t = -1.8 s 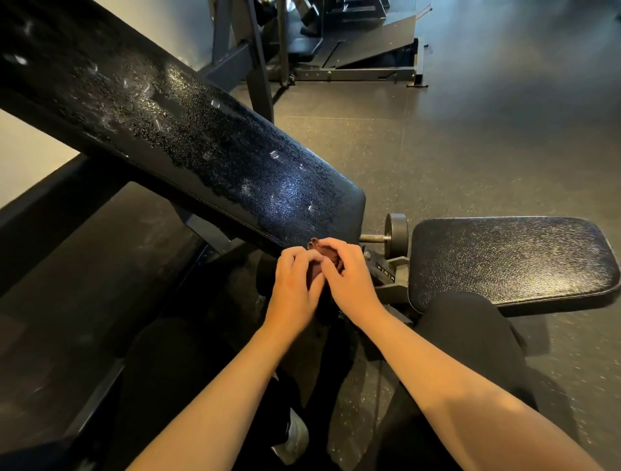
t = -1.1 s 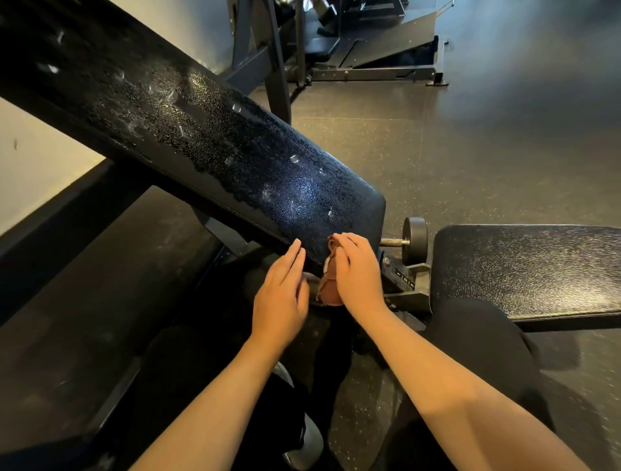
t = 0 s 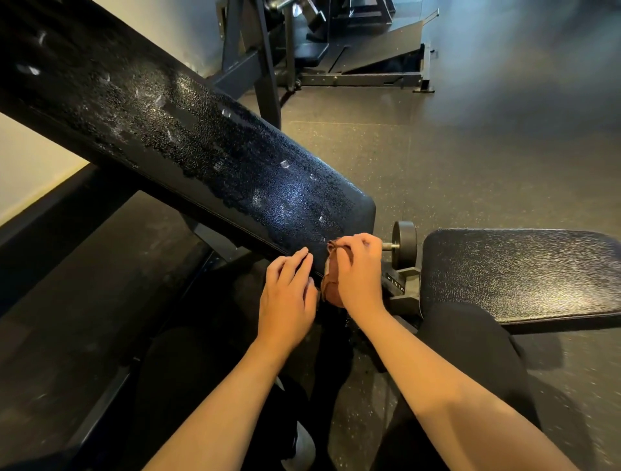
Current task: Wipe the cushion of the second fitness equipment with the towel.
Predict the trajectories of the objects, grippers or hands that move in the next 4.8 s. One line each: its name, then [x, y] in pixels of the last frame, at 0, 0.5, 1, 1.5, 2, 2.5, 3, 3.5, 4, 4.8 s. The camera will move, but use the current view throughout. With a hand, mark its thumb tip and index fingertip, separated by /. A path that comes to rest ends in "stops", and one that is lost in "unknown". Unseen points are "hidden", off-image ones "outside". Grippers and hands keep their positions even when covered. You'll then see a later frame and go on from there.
small reddish-brown towel: [333, 274] [357, 272] [354, 263] [349, 251] [344, 236] [357, 229] [361, 229] [379, 249] [390, 253] [385, 255]
left hand: [309, 281]/[305, 257] [323, 283]/[322, 261] [324, 281]/[320, 258] [319, 271]/[317, 250] [319, 251]/[319, 233] [325, 251]/[322, 234] [327, 250]/[325, 235] [365, 243]/[363, 223] [376, 234]/[374, 232] [360, 223]/[364, 211]
right hand: [345, 249]/[338, 244] [372, 261]/[363, 245] [364, 255]/[361, 237] [354, 248]/[354, 227] [351, 234]/[351, 215] [363, 240]/[361, 221] [370, 240]/[364, 220] [391, 241]/[384, 220] [404, 240]/[403, 230] [401, 243]/[390, 253]

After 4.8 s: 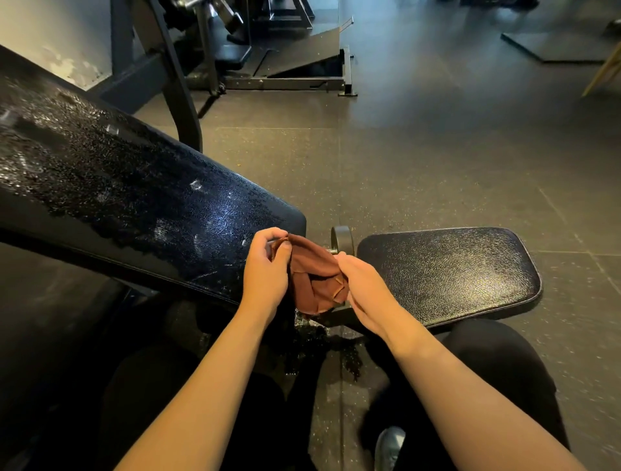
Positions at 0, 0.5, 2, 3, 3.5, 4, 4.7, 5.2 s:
small reddish-brown towel: [315, 276] [328, 271] [256, 253] [258, 257] [217, 258] [216, 270] [261, 248] [261, 228]
left hand: [285, 245]/[287, 233] [303, 252]/[309, 243] [229, 273]/[224, 253] [229, 278]/[224, 258] [201, 292]/[190, 266] [194, 296]/[189, 271] [225, 280]/[217, 258] [243, 256]/[237, 238]
right hand: [330, 260]/[321, 271] [342, 252]/[324, 248] [261, 260]/[259, 242] [262, 272]/[255, 254] [220, 281]/[211, 258] [220, 294]/[212, 271] [265, 260]/[257, 245] [262, 248]/[254, 232]

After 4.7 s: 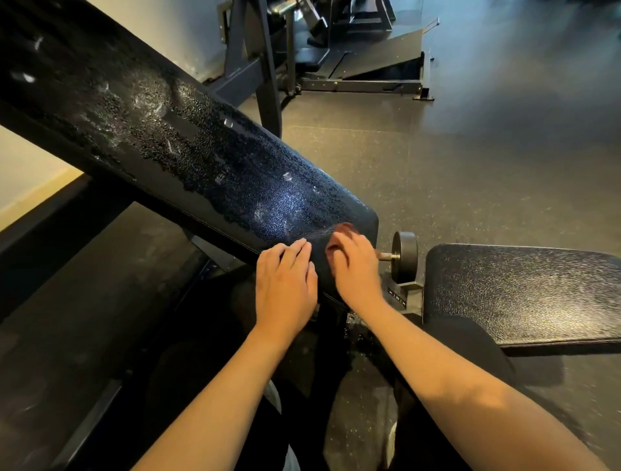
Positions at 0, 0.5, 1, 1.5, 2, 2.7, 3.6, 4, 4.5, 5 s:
small reddish-brown towel: [339, 240] [340, 222] [359, 246] [396, 273] [395, 280] [417, 284] [420, 278] [408, 274] [372, 266] [348, 240]
left hand: [308, 263]/[302, 243] [325, 245]/[319, 228] [347, 251]/[343, 235] [370, 245]/[380, 238] [370, 241]/[378, 234] [407, 274]/[405, 258] [415, 266]/[407, 246] [400, 260]/[393, 233] [360, 258]/[354, 258] [327, 249]/[328, 239]
right hand: [342, 252]/[335, 237] [340, 240]/[333, 224] [371, 247]/[363, 227] [421, 249]/[412, 248] [409, 262]/[404, 257] [434, 260]/[427, 247] [441, 263]/[427, 247] [428, 262]/[424, 241] [383, 246]/[378, 231] [334, 255]/[326, 239]

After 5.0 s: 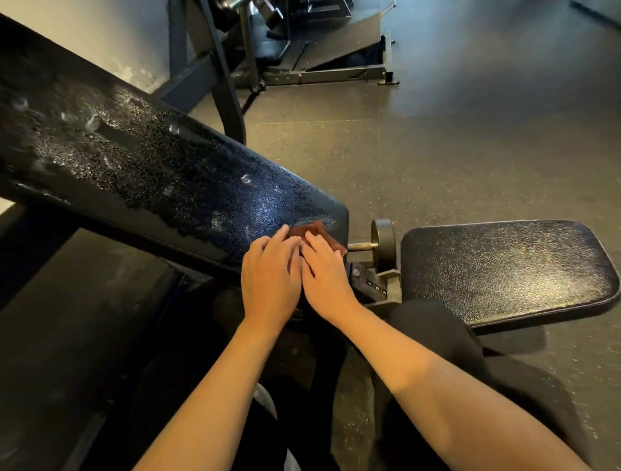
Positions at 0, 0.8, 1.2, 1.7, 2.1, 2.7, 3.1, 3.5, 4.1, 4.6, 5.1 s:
small reddish-brown towel: [315, 238] [323, 227] [326, 229] [325, 224] [323, 215] [330, 216] [326, 197] [323, 193] [324, 213] [316, 229] [304, 245]
left hand: [293, 251]/[293, 240] [302, 237]/[296, 223] [301, 235]/[294, 222] [301, 237]/[296, 221] [306, 232]/[297, 218] [308, 222]/[301, 208] [309, 210]/[302, 197] [304, 207]/[297, 196] [297, 228]/[291, 214] [279, 245]/[277, 228] [260, 256]/[258, 237]
right hand: [302, 256]/[294, 239] [330, 223]/[331, 209] [330, 231]/[332, 215] [318, 233]/[317, 218] [314, 231]/[309, 211] [338, 211]/[340, 202] [321, 206]/[318, 190] [312, 201]/[307, 186] [306, 226]/[299, 212] [310, 228]/[306, 212] [290, 253]/[286, 232]

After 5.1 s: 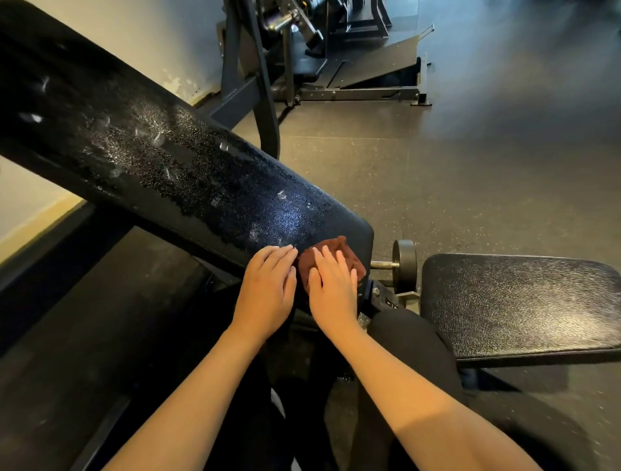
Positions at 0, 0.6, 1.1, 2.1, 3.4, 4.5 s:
small reddish-brown towel: [330, 261] [312, 277] [298, 283] [276, 271] [273, 246] [289, 238]
left hand: [289, 269]/[289, 251] [247, 292]/[246, 263] [239, 294]/[238, 270] [229, 284]/[226, 260] [235, 250]/[236, 234] [239, 250]/[236, 233]
right hand: [317, 267]/[314, 247] [291, 293]/[292, 262] [293, 304]/[283, 275] [263, 275]/[263, 254] [267, 238]/[259, 225] [267, 232]/[265, 232]

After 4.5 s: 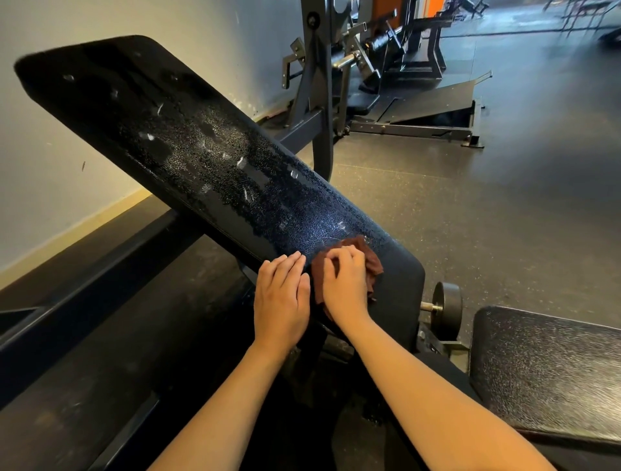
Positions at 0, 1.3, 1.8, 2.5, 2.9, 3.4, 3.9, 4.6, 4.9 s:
small reddish-brown towel: [347, 269] [376, 272] [389, 270] [366, 237] [368, 250] [373, 253] [373, 243] [385, 246] [392, 246]
left hand: [302, 275]/[299, 257] [335, 260]/[331, 245] [336, 257]/[331, 244] [335, 245]/[329, 236] [332, 250]/[324, 238] [335, 241]/[328, 230] [341, 236]/[333, 225] [364, 247]/[361, 234] [366, 249]/[361, 237]
right hand: [327, 260]/[325, 260] [373, 269]/[368, 264] [388, 273]/[376, 265] [348, 236]/[336, 229] [363, 251]/[355, 239] [364, 241]/[358, 231] [358, 234]/[356, 222] [373, 248]/[366, 233] [382, 243]/[377, 230]

